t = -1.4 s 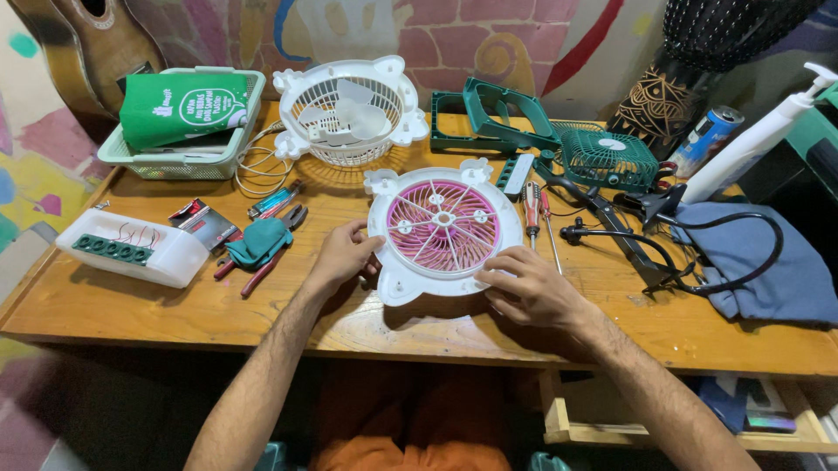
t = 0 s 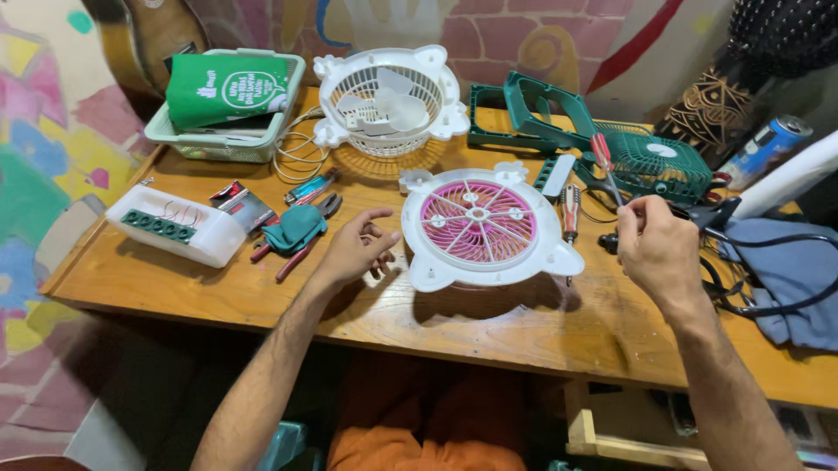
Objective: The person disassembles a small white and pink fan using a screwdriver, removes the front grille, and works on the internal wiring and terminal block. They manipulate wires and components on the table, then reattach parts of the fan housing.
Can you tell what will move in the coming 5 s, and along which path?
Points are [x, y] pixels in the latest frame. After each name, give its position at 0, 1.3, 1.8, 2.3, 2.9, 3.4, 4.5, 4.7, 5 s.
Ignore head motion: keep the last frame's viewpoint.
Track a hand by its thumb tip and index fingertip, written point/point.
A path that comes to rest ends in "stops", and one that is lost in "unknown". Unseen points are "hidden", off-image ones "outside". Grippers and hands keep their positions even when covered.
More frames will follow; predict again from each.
long red-handled screwdriver: [613, 184] [111, 68] [66, 108] [55, 127] [58, 130] [70, 124] [56, 129] [51, 134] [15, 130]
left hand: [398, 236]/[393, 213] [130, 222]/[122, 209] [95, 225]/[89, 216] [99, 220]/[90, 209] [67, 193]/[61, 181] [25, 151]/[29, 137] [35, 149]/[40, 143] [13, 128]/[15, 112] outside
right hand: [622, 209]/[628, 213] [123, 90]/[114, 82] [82, 128]/[72, 122] [74, 143]/[64, 140] [76, 143]/[65, 138] [82, 136]/[71, 130] [69, 147]/[61, 141] [65, 153]/[55, 147] [61, 157]/[54, 155]

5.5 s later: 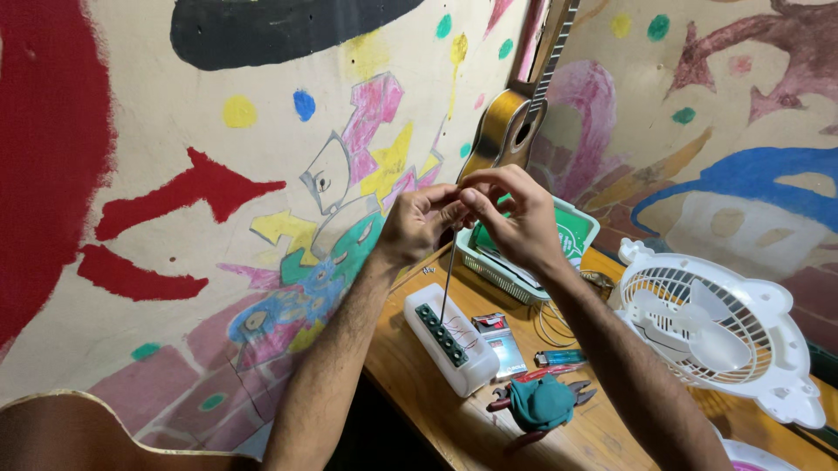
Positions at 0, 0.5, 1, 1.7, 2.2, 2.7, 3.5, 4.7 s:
long red-handled screwdriver: [453, 251] [446, 244] [437, 252] [434, 259] [432, 262] [442, 262] [447, 262] [439, 256]
left hand: [465, 207]/[478, 201] [458, 199]/[462, 192] [451, 199]/[436, 195] [438, 220]/[445, 232] [423, 224]/[447, 225] [454, 223]/[456, 217] [452, 232]/[463, 220] [433, 218]/[448, 234]
right hand: [468, 199]/[469, 186] [453, 190]/[456, 185] [419, 196]/[433, 177] [429, 202]/[421, 192] [427, 214]/[415, 215] [435, 209]/[433, 200] [464, 195]/[448, 195] [448, 204]/[439, 188]

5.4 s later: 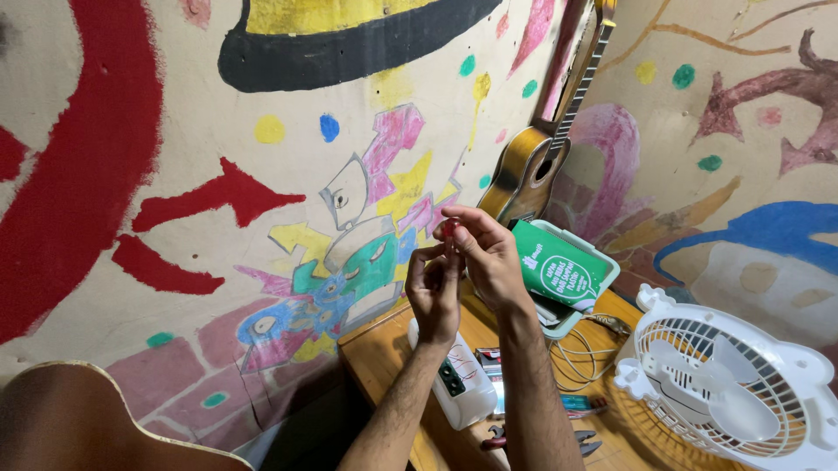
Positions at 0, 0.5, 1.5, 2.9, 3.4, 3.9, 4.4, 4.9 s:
long red-handled screwdriver: [445, 277] [455, 282] [455, 286] [454, 293] [454, 294] [459, 297] [473, 296] [548, 301]
left hand: [452, 258]/[451, 260] [459, 251]/[467, 257] [452, 256]/[468, 245] [450, 265]/[472, 252] [467, 271]/[458, 253] [471, 317]/[471, 309] [442, 350]/[448, 330] [433, 351]/[446, 352]
right hand: [458, 230]/[446, 212] [483, 218]/[465, 207] [477, 230]/[462, 220] [470, 251]/[456, 232] [458, 252]/[461, 230] [489, 256]/[467, 228] [483, 268]/[504, 212] [566, 270]/[596, 225]

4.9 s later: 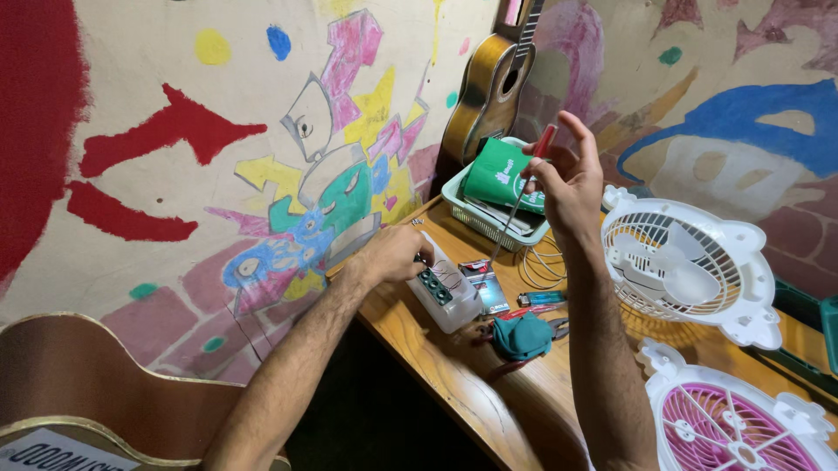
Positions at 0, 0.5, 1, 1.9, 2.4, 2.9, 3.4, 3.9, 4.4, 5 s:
long red-handled screwdriver: [520, 196] [494, 283] [483, 308] [480, 311] [478, 301] [489, 290] [494, 290] [482, 248] [494, 230] [504, 232]
left hand: [415, 265]/[428, 264] [417, 261]/[420, 261] [421, 255]/[422, 256] [421, 265]/[430, 260] [428, 241]/[425, 235] [416, 217]/[415, 213] [412, 222]/[414, 219] [405, 205]/[405, 202] [436, 297]/[435, 287] [437, 306]/[440, 298]
right hand: [536, 162]/[563, 113] [476, 228]/[468, 199] [454, 252]/[441, 228] [441, 256]/[435, 237] [455, 246]/[444, 222] [473, 236]/[464, 216] [473, 239]/[465, 220] [501, 195]/[509, 174] [529, 175]/[542, 158] [544, 176]/[558, 162]

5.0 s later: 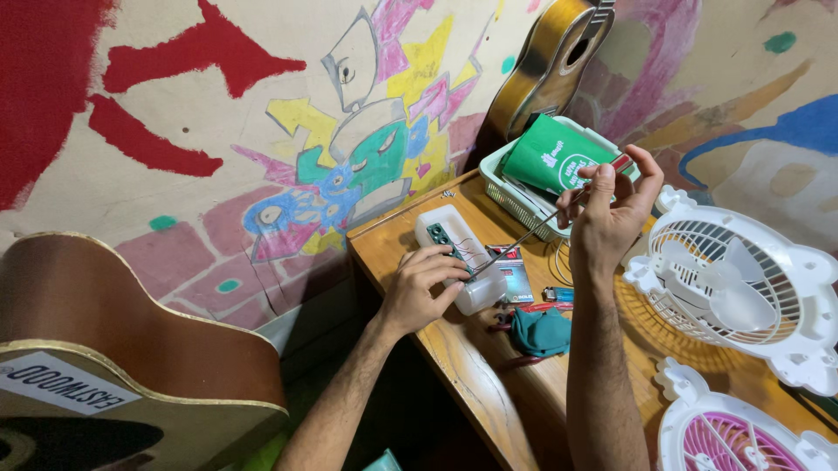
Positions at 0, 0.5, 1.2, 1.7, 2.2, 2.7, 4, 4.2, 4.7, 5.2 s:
long red-handled screwdriver: [547, 220] [545, 216] [499, 213] [479, 217] [498, 215] [490, 211] [547, 210] [550, 206] stops
white plastic box with green terminal block: [460, 259] [460, 259] [464, 253] [460, 255] [462, 254] [455, 256] [429, 251] [428, 258] stops
left hand: [460, 285]/[464, 278] [458, 283]/[463, 277] [471, 281]/[463, 268] [466, 282]/[461, 270] [470, 281]/[461, 269] [470, 251]/[486, 245] [453, 237]/[456, 225] [458, 242]/[460, 231] [468, 264]/[474, 252] [470, 264]/[471, 260]
right hand: [606, 166]/[626, 152] [593, 170]/[618, 147] [516, 160]/[527, 136] [502, 156]/[477, 148] [546, 151]/[507, 160] [536, 145]/[499, 158] [629, 145]/[600, 125] [634, 149]/[608, 119] stops

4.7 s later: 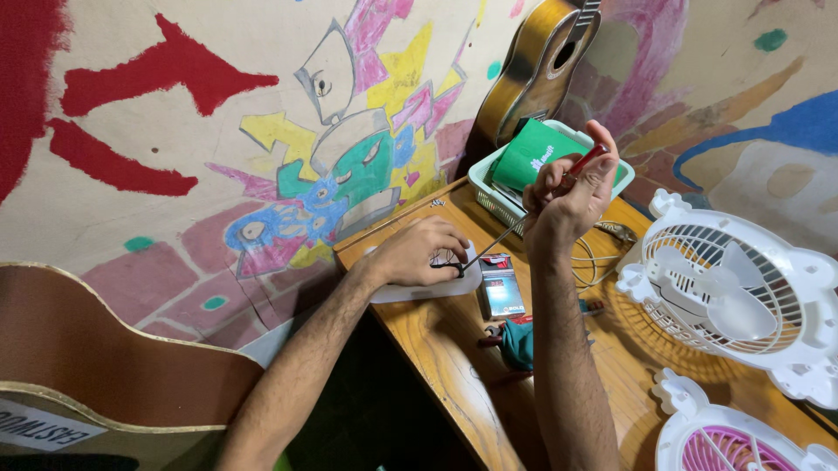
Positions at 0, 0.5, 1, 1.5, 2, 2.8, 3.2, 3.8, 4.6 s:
long red-handled screwdriver: [532, 212] [532, 211] [534, 210] [516, 208] [499, 201] [483, 197] [481, 199] [489, 215] [494, 215]
right hand: [614, 160]/[594, 127] [614, 158]/[592, 125] [617, 158]/[595, 127] [577, 155]/[565, 133] [556, 138]/[538, 121] [513, 138]/[512, 107] [479, 145]/[487, 120] [493, 166]/[505, 133] [499, 169]/[508, 131]

